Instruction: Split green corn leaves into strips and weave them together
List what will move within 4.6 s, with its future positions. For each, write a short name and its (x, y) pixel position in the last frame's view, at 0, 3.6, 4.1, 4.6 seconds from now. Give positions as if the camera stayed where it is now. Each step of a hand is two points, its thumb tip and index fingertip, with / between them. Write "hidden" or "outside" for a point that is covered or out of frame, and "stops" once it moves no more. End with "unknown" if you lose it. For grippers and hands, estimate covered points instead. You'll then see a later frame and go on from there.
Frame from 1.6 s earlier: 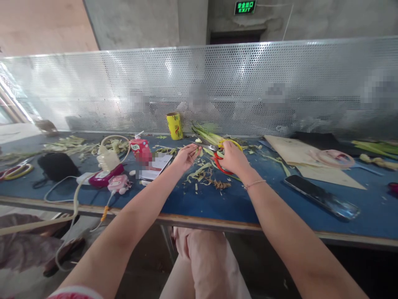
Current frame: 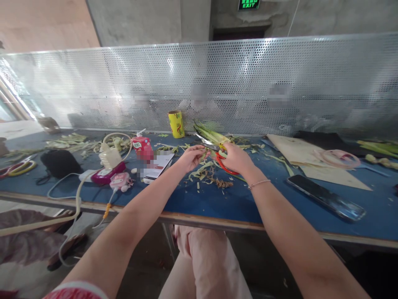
small narrow corn leaf strip: (205, 153) (197, 134) (204, 136) (200, 137)
left hand: (205, 151)/(205, 148) (196, 140)/(196, 143) (201, 143)/(204, 145) (201, 144)/(205, 146)
right hand: (214, 156)/(220, 151) (207, 156)/(216, 161) (205, 153)/(215, 161) (205, 151)/(214, 163)

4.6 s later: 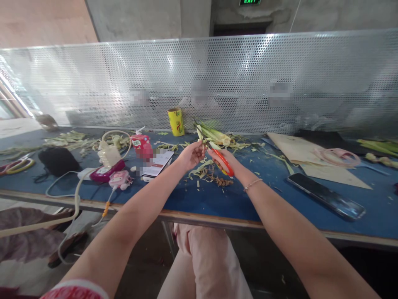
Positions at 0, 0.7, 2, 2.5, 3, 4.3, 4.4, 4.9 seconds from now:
red and yellow scissors: (221, 159) (224, 160) (223, 161) (224, 161) (225, 160) (225, 156) (227, 153) (234, 160)
small narrow corn leaf strip: (200, 135) (201, 134) (201, 138) (201, 143) (200, 140) (203, 144) (204, 145) (208, 148)
left hand: (201, 142)/(205, 144) (201, 142)/(203, 143) (200, 144)/(199, 146) (202, 145)/(200, 147) (198, 143)/(196, 145) (209, 146)/(200, 148) (210, 147)/(201, 148) (214, 153)/(206, 148)
right hand: (205, 149)/(214, 161) (207, 149)/(217, 160) (207, 151)/(217, 162) (207, 155)/(218, 162) (208, 155)/(217, 160) (223, 157)/(228, 157) (226, 152)/(232, 152) (233, 152)/(237, 150)

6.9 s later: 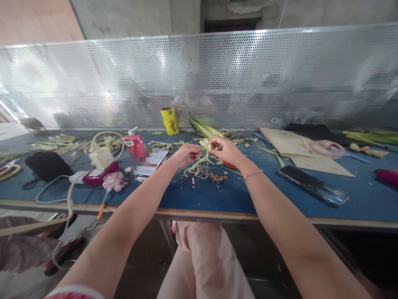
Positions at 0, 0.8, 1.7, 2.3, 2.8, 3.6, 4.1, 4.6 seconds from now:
red and yellow scissors: (229, 164) (229, 164) (229, 164) (229, 164) (229, 164) (238, 166) (244, 166) (255, 166)
left hand: (200, 151)/(202, 150) (201, 151)/(202, 148) (201, 157)/(202, 155) (202, 150)/(199, 152) (197, 150)/(197, 150) (200, 160)/(199, 159) (195, 160)/(198, 159) (195, 154)/(196, 156)
right hand: (207, 151)/(208, 146) (208, 151)/(207, 144) (211, 145)/(214, 142) (207, 149)/(208, 142) (209, 152)/(207, 148) (226, 154)/(225, 146) (238, 154)/(238, 151) (228, 153)/(226, 156)

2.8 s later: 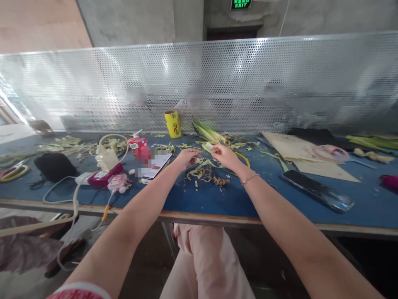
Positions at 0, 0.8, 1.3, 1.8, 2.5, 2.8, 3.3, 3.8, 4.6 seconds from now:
red and yellow scissors: (241, 159) (245, 165) (247, 170) (259, 170) stops
wide pale green corn leaf: hidden (217, 153) (217, 153) (217, 153) (198, 137) (186, 136) (179, 137) (171, 136) (173, 130)
left hand: (200, 153)/(200, 152) (203, 163)/(202, 161) (198, 162)/(201, 161) (198, 157)/(199, 159) (199, 142)/(196, 142) (188, 142)/(187, 140) (183, 139)/(181, 138) (176, 138)/(173, 137) (172, 133)/(170, 135)
right hand: (212, 155)/(210, 151) (229, 157)/(227, 149) (241, 158)/(240, 154) (231, 157)/(228, 159) (211, 148)/(210, 146) (207, 153)/(207, 155) (222, 153)/(219, 153) (206, 156)/(209, 161) (223, 140)/(225, 142)

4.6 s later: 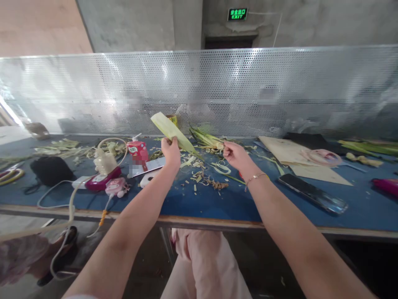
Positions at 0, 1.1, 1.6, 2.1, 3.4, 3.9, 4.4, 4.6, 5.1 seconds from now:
red and yellow scissors: (257, 174) (257, 174) (257, 174) (257, 174) (257, 174) (250, 175) (261, 176) (265, 175) (280, 177)
wide pale green corn leaf: (172, 134) (210, 156) (210, 157) (211, 153) (206, 151) (201, 139) (210, 155) (209, 162) (214, 166)
white smartphone: (149, 178) hidden (152, 174) (142, 169) hidden hidden hidden hidden hidden
left hand: (172, 137)/(170, 138) (185, 159)/(190, 153) (139, 178)/(149, 167) (156, 163)/(148, 158) (200, 154)/(199, 156) (194, 150)/(195, 146) (199, 157)/(200, 160) (198, 160)/(202, 163) (206, 163)/(203, 170)
right hand: (221, 145)/(223, 146) (207, 158)/(209, 153) (209, 157)/(207, 151) (210, 155)/(206, 149) (219, 158)/(215, 156) (245, 172)/(247, 171) (256, 177)/(256, 176) (258, 175)/(254, 173) (258, 179)/(248, 169)

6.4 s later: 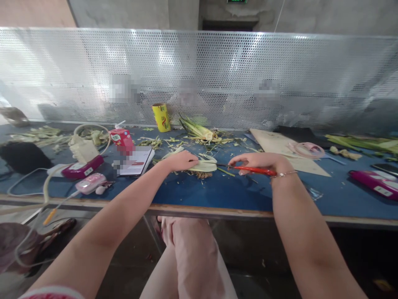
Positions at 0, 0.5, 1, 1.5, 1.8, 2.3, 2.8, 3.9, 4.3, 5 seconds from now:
wide pale green corn leaf: (203, 166) (203, 167) (202, 165) (198, 157) (201, 159) (203, 161) (203, 160) (200, 158) (197, 154) (200, 155)
left hand: (198, 162)/(191, 168) (197, 160)/(192, 167) (196, 158)/(190, 164) (191, 152)/(188, 156) (193, 154)/(190, 158) (195, 154)/(191, 159) (195, 154)/(192, 159) (192, 150)/(189, 156) (189, 147)/(186, 152) (192, 149)/(189, 155)
right hand: (238, 174)/(227, 166) (238, 173)/(228, 166) (238, 171)/(227, 165) (240, 167)/(228, 164) (237, 166)/(226, 163) (235, 169)/(225, 166) (235, 170)/(223, 165) (235, 171)/(224, 163) (240, 165)/(227, 160) (230, 170)/(222, 163)

